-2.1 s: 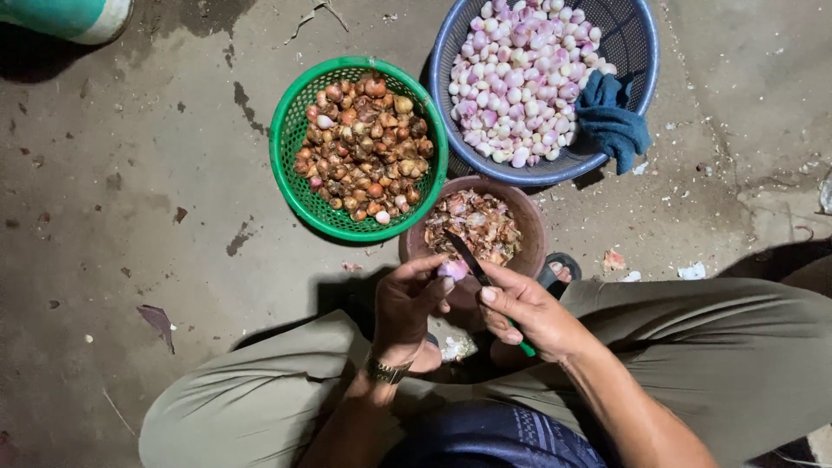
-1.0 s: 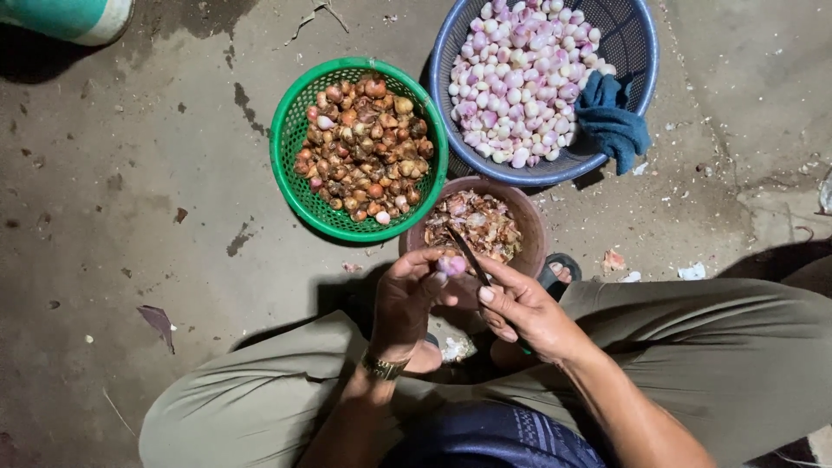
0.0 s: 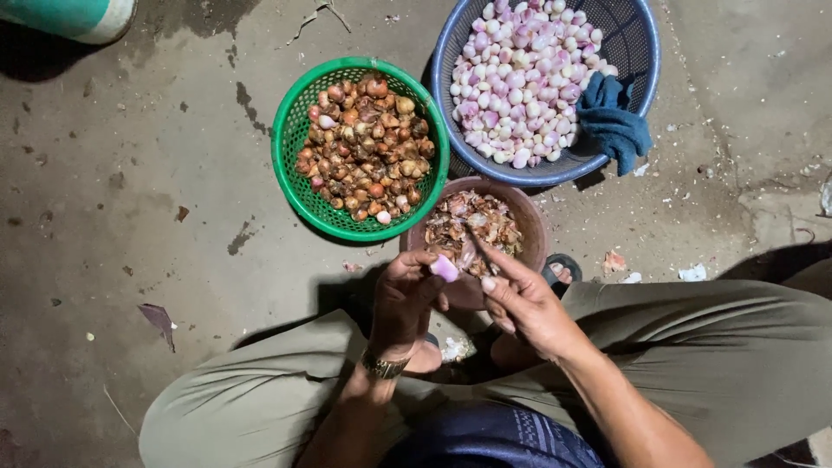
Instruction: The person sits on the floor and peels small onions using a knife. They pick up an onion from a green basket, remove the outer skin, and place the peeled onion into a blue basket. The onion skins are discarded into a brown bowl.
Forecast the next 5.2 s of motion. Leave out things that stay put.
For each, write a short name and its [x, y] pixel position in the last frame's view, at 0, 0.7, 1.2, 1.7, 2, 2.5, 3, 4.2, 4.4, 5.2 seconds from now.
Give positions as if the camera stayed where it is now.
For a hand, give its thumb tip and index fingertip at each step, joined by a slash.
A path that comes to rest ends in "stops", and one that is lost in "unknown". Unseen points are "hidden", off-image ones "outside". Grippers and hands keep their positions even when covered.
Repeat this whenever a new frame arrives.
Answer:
green-handled knife: [495, 274] [526, 263] [569, 259] [487, 266] [480, 271] [474, 279] [483, 283] [470, 298] stops
small purple peeled onion: [443, 268] [475, 169] hidden hidden hidden hidden hidden hidden hidden hidden
small brown-skinned onion: hidden hidden hidden hidden [360, 156] [415, 228] [437, 276] [441, 268] [439, 268] [447, 280]
left hand: [438, 274]/[433, 259] [456, 159]/[471, 162] [457, 246]/[462, 229] [366, 156]/[366, 145] [372, 156]/[363, 149] [414, 238]/[412, 213] [437, 286]/[434, 262] [445, 283]/[437, 258] [445, 284]/[434, 263] [457, 294]/[443, 284]
right hand: [489, 283]/[478, 242] [515, 251]/[510, 266] [521, 272]/[519, 272] [464, 288]/[482, 305] [471, 293]/[476, 235] [480, 287]/[461, 252] [488, 285]/[471, 257] [480, 313]/[459, 266] [480, 318]/[458, 270] [474, 305]/[462, 279]

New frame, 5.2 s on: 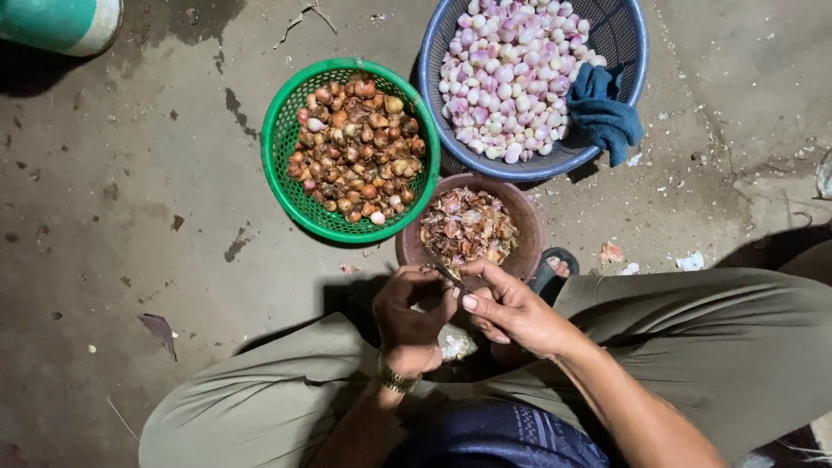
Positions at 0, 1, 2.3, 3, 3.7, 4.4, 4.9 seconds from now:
green-handled knife: [468, 292] [472, 284] [476, 289] [480, 281] [480, 281] [477, 281] [477, 275]
small brown-skinned onion: [442, 276] [450, 271] [450, 272] [443, 258] [448, 264] [451, 266] [442, 269]
left hand: [453, 289]/[438, 280] [468, 283]/[446, 268] [449, 273]/[442, 261] [440, 271]/[429, 254] [440, 274]/[434, 261] [441, 276]/[439, 258] [442, 280]/[441, 256]
right hand: [469, 299]/[457, 274] [472, 288]/[466, 267] [475, 288]/[469, 269] [481, 287]/[466, 250] [486, 288]/[468, 254] [484, 287]/[466, 252] [482, 280]/[468, 249]

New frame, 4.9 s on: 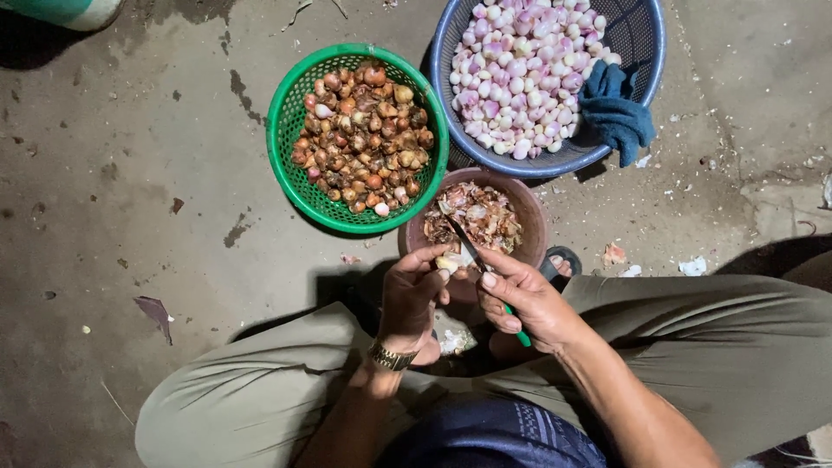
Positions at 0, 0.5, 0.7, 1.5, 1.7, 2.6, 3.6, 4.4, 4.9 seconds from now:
green-handled knife: [484, 272] [485, 278] [482, 285] [491, 270] [482, 277] [477, 284] [472, 286] [491, 261] [481, 281]
small brown-skinned onion: [447, 264] [454, 259] [454, 264] [439, 259] [445, 265] [449, 259] [440, 269] [459, 140] [428, 226]
left hand: [447, 275]/[447, 251] [445, 271]/[445, 253] [450, 272]/[446, 258] [442, 263]/[436, 249] [456, 270]/[448, 259] [449, 267]/[441, 254] [443, 277]/[430, 265] [503, 129]/[484, 128] [427, 237]/[426, 201]
right hand: [489, 277]/[476, 245] [483, 287]/[472, 238] [481, 290]/[464, 251] [493, 274]/[480, 241] [487, 281]/[474, 252] [477, 289]/[465, 254] [479, 309]/[460, 260] [478, 260]/[477, 251] [471, 300]/[462, 255]

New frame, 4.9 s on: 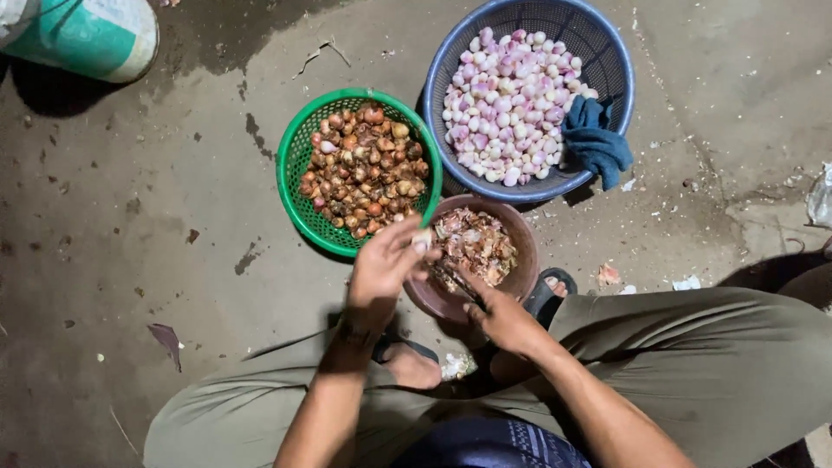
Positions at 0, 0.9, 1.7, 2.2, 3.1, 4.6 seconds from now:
small brown-skinned onion: [421, 242] [429, 274] [441, 280] [438, 276] [438, 276] [444, 283]
left hand: [420, 252]/[420, 219] [430, 282]/[428, 267] [429, 281]/[431, 275] [438, 281]/[432, 272] [442, 283]/[432, 271] [445, 292]/[439, 278]
right hand: [464, 314]/[455, 272] [474, 293]/[456, 258] [469, 309]/[451, 263] [470, 296]/[460, 252] [479, 297]/[457, 265] [471, 301]/[458, 277]

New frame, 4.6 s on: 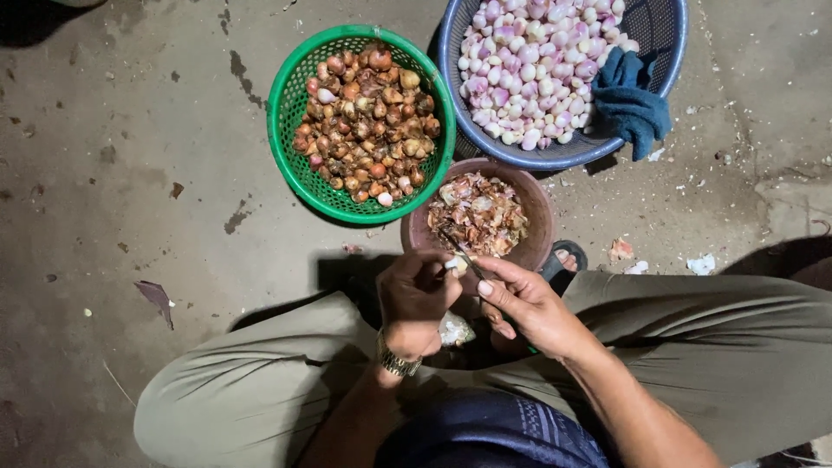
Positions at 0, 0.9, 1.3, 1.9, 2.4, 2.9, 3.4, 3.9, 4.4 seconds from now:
green-handled knife: [482, 281] [504, 264] [519, 252] [490, 274] [489, 282] [480, 285] [486, 282] [488, 281] [490, 268]
small brown-skinned onion: [456, 265] [454, 253] [483, 170] [457, 259] [454, 257] [455, 257] [466, 267] [463, 255] [464, 258]
left hand: [457, 275]/[451, 261] [448, 256]/[445, 253] [475, 160]/[482, 147] [471, 266]/[470, 250] [453, 259]/[450, 241] [455, 268]/[442, 251] [472, 275]/[456, 264] [467, 261]/[452, 250] [462, 267]/[459, 251]
right hand: [486, 287]/[471, 259] [504, 258]/[490, 233] [523, 238]/[512, 220] [497, 271]/[481, 248] [491, 287]/[472, 244] [484, 302]/[467, 251] [487, 289]/[474, 261] [486, 280]/[478, 255] [492, 269]/[484, 249]

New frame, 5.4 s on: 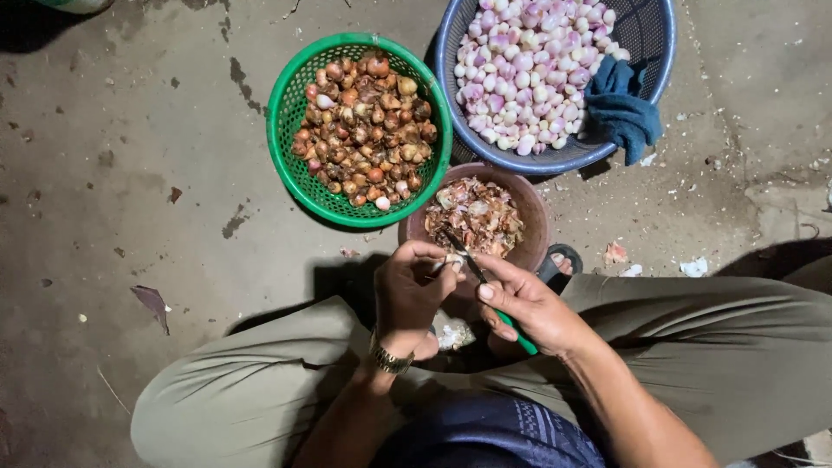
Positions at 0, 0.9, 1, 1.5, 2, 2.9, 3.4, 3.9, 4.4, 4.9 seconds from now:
green-handled knife: [484, 282] [490, 282] [489, 280] [489, 276] [489, 281] [551, 259] [492, 266] [483, 287] [485, 289] [494, 286]
small brown-skinned onion: [454, 260] [466, 261] [465, 260] [457, 253] [460, 255] [434, 243] [448, 254] [453, 265] [464, 268] [464, 264]
left hand: [451, 267]/[444, 258] [456, 258]/[448, 244] [456, 259]/[450, 253] [455, 262]/[452, 245] [461, 262]/[451, 249] [428, 249]/[439, 229] [442, 258]/[448, 245] [458, 276]/[442, 262] [468, 273]/[457, 272] [456, 262]/[461, 256]
right hand: [485, 291]/[470, 252] [493, 287]/[481, 249] [492, 285]/[479, 248] [489, 282]/[478, 246] [489, 291]/[475, 249] [529, 251]/[529, 279] [495, 272]/[481, 242] [487, 308]/[470, 257] [488, 299]/[471, 261] [494, 292]/[483, 260]

